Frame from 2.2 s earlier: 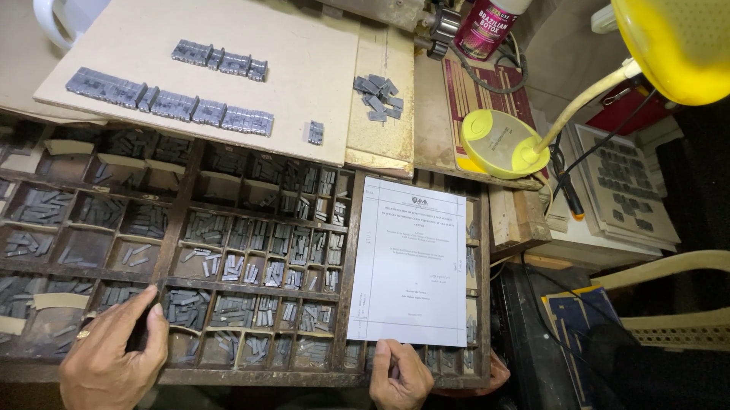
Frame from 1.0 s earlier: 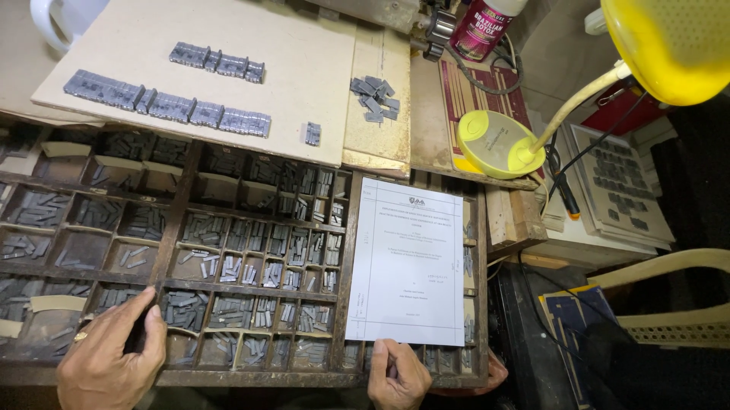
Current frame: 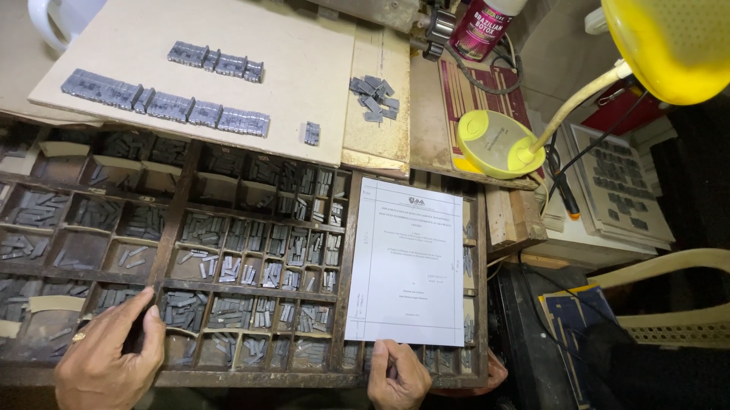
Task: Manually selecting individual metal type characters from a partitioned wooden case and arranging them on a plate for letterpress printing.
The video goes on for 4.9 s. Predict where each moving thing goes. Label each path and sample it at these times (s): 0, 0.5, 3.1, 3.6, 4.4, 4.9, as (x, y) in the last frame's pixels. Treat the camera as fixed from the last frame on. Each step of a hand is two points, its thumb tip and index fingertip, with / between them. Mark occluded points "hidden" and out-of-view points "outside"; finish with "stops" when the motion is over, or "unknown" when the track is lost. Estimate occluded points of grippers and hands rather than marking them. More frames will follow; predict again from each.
right hand: (382, 343)/(377, 349) (382, 343)/(377, 348) (382, 344)/(379, 348) (404, 311)/(405, 318) (220, 318)/(221, 302) (220, 349)/(223, 342)

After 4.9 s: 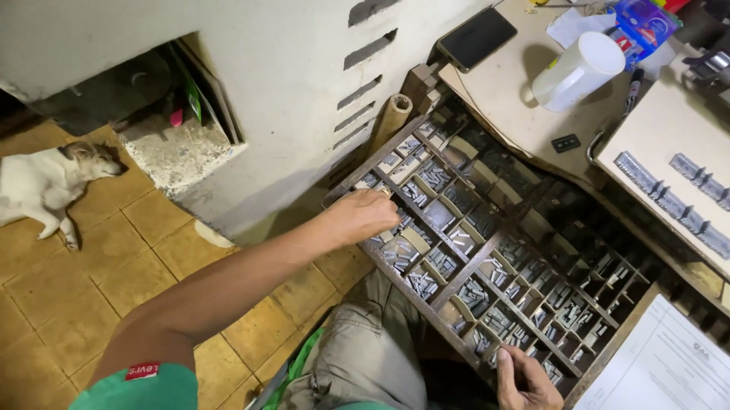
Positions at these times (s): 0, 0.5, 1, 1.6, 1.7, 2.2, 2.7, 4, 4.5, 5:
small metal type piece: hidden hidden hidden hidden hidden hidden hidden (482, 331) (491, 324) (501, 328)
left hand: (382, 215)/(372, 226) (385, 218)/(383, 223) (365, 222)/(381, 225) (368, 220)/(390, 213) (377, 221)/(391, 213) (386, 215)/(399, 210) (384, 214)/(396, 210) (384, 210)/(394, 208) (358, 206)/(358, 204) (426, 268)/(434, 259)
right hand: (500, 351)/(500, 346) (495, 362)/(491, 360) (477, 347)/(475, 340) (450, 360)/(459, 329) (449, 360)/(461, 326) (450, 352)/(452, 309) (466, 325)/(454, 311) (485, 337)/(486, 332) (493, 331)/(494, 331) (506, 340)/(502, 328)

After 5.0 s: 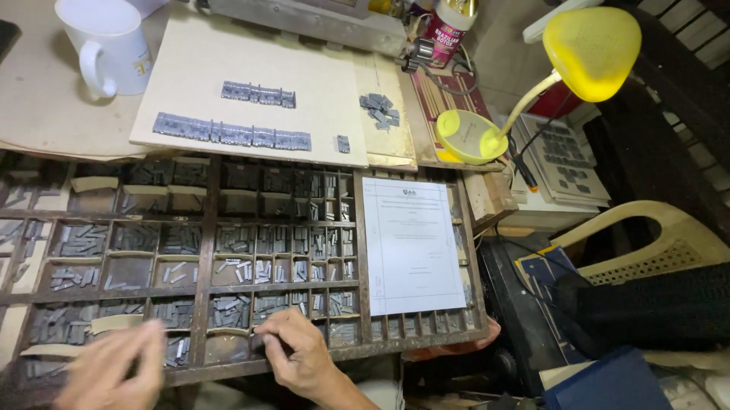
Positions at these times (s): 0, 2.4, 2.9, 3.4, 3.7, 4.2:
left hand: (158, 341)/(158, 325) (247, 324)/(244, 309) (242, 326)/(242, 312) (248, 330)/(247, 315) (244, 333)/(243, 317) (242, 327)/(235, 310)

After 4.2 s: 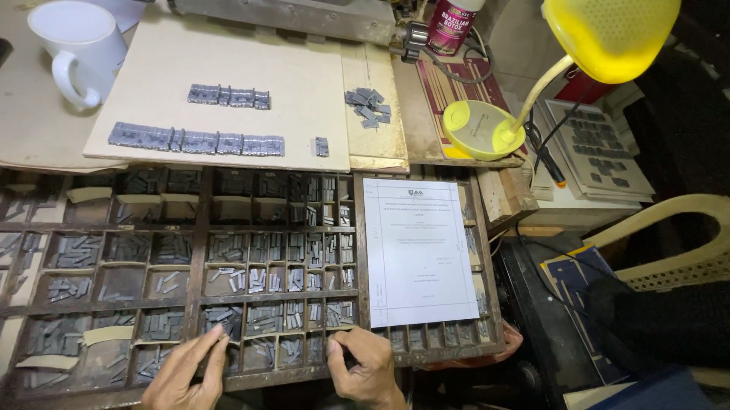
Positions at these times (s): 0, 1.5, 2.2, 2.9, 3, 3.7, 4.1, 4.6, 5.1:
small metal type piece: hidden (220, 330) (221, 330) (221, 330) (224, 331) (221, 333) (221, 333) (221, 336) (107, 323)
left hand: (227, 344)/(221, 326) (225, 344)/(216, 319) (224, 341)/(217, 319) (224, 336)/(216, 322) (225, 337)/(216, 323) (223, 338)/(214, 326) (227, 343)/(212, 328) (231, 350)/(209, 333) (117, 332)/(106, 318)
right hand: (332, 343)/(328, 351) (331, 337)/(326, 346) (329, 337)/(326, 345) (328, 340)/(325, 346) (328, 340)/(324, 345) (328, 340)/(325, 348) (333, 338)/(333, 340) (330, 336)/(333, 335) unknown

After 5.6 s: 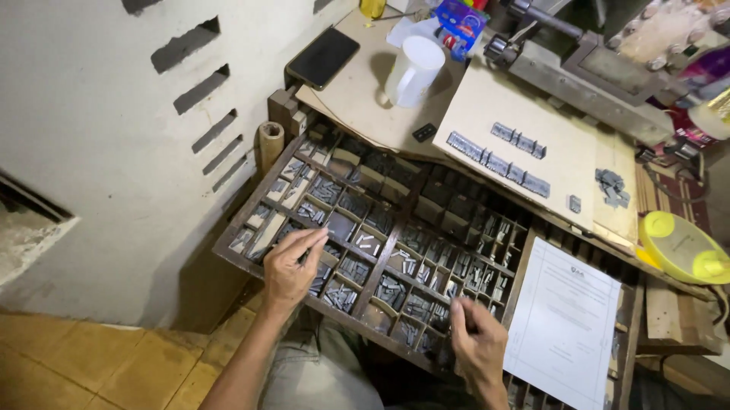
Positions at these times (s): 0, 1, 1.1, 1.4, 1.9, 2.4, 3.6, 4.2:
small metal type piece: (327, 233) hidden hidden hidden hidden hidden hidden (409, 297)
small metal type piece: hidden hidden hidden hidden hidden (477, 308) (445, 366) (409, 297)
left hand: (322, 242)/(323, 230) (319, 237)/(319, 229) (317, 234)/(318, 229) (317, 228)/(315, 223) (315, 227)/(312, 221) (323, 233)/(321, 228) (433, 364)/(448, 356) (403, 309)/(412, 308)
right hand: (455, 308)/(451, 304) (479, 262)/(473, 245) (470, 262)/(469, 239) (479, 248)/(467, 227) (479, 238)/(470, 240) (480, 310)/(481, 304) (448, 374)/(453, 346) (479, 316)/(476, 316)

